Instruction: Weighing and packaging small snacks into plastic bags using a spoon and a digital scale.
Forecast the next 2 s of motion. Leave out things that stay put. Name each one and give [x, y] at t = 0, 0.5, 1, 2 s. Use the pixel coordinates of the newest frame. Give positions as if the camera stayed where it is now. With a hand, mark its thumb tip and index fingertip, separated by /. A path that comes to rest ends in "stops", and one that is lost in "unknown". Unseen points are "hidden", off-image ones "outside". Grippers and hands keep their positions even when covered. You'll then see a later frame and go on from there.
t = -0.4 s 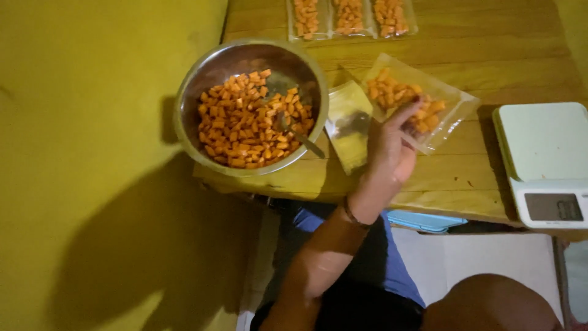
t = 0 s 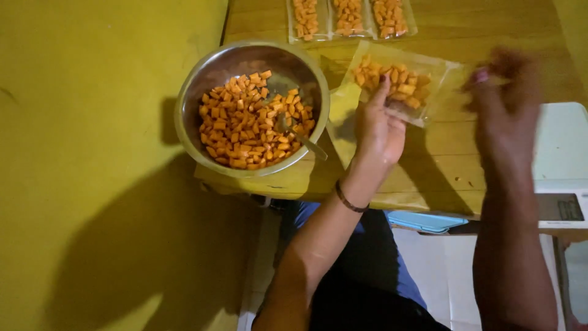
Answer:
clear plastic bag of orange snacks: [398, 84] [454, 43] [431, 48] [417, 66]
left hand: [387, 80]/[394, 76] [384, 61]/[364, 48] [428, 51]/[425, 50] [411, 40]/[416, 37]
right hand: [477, 80]/[487, 66] [479, 36]/[488, 48] [442, 18]/[446, 23] [431, 29]/[436, 35]

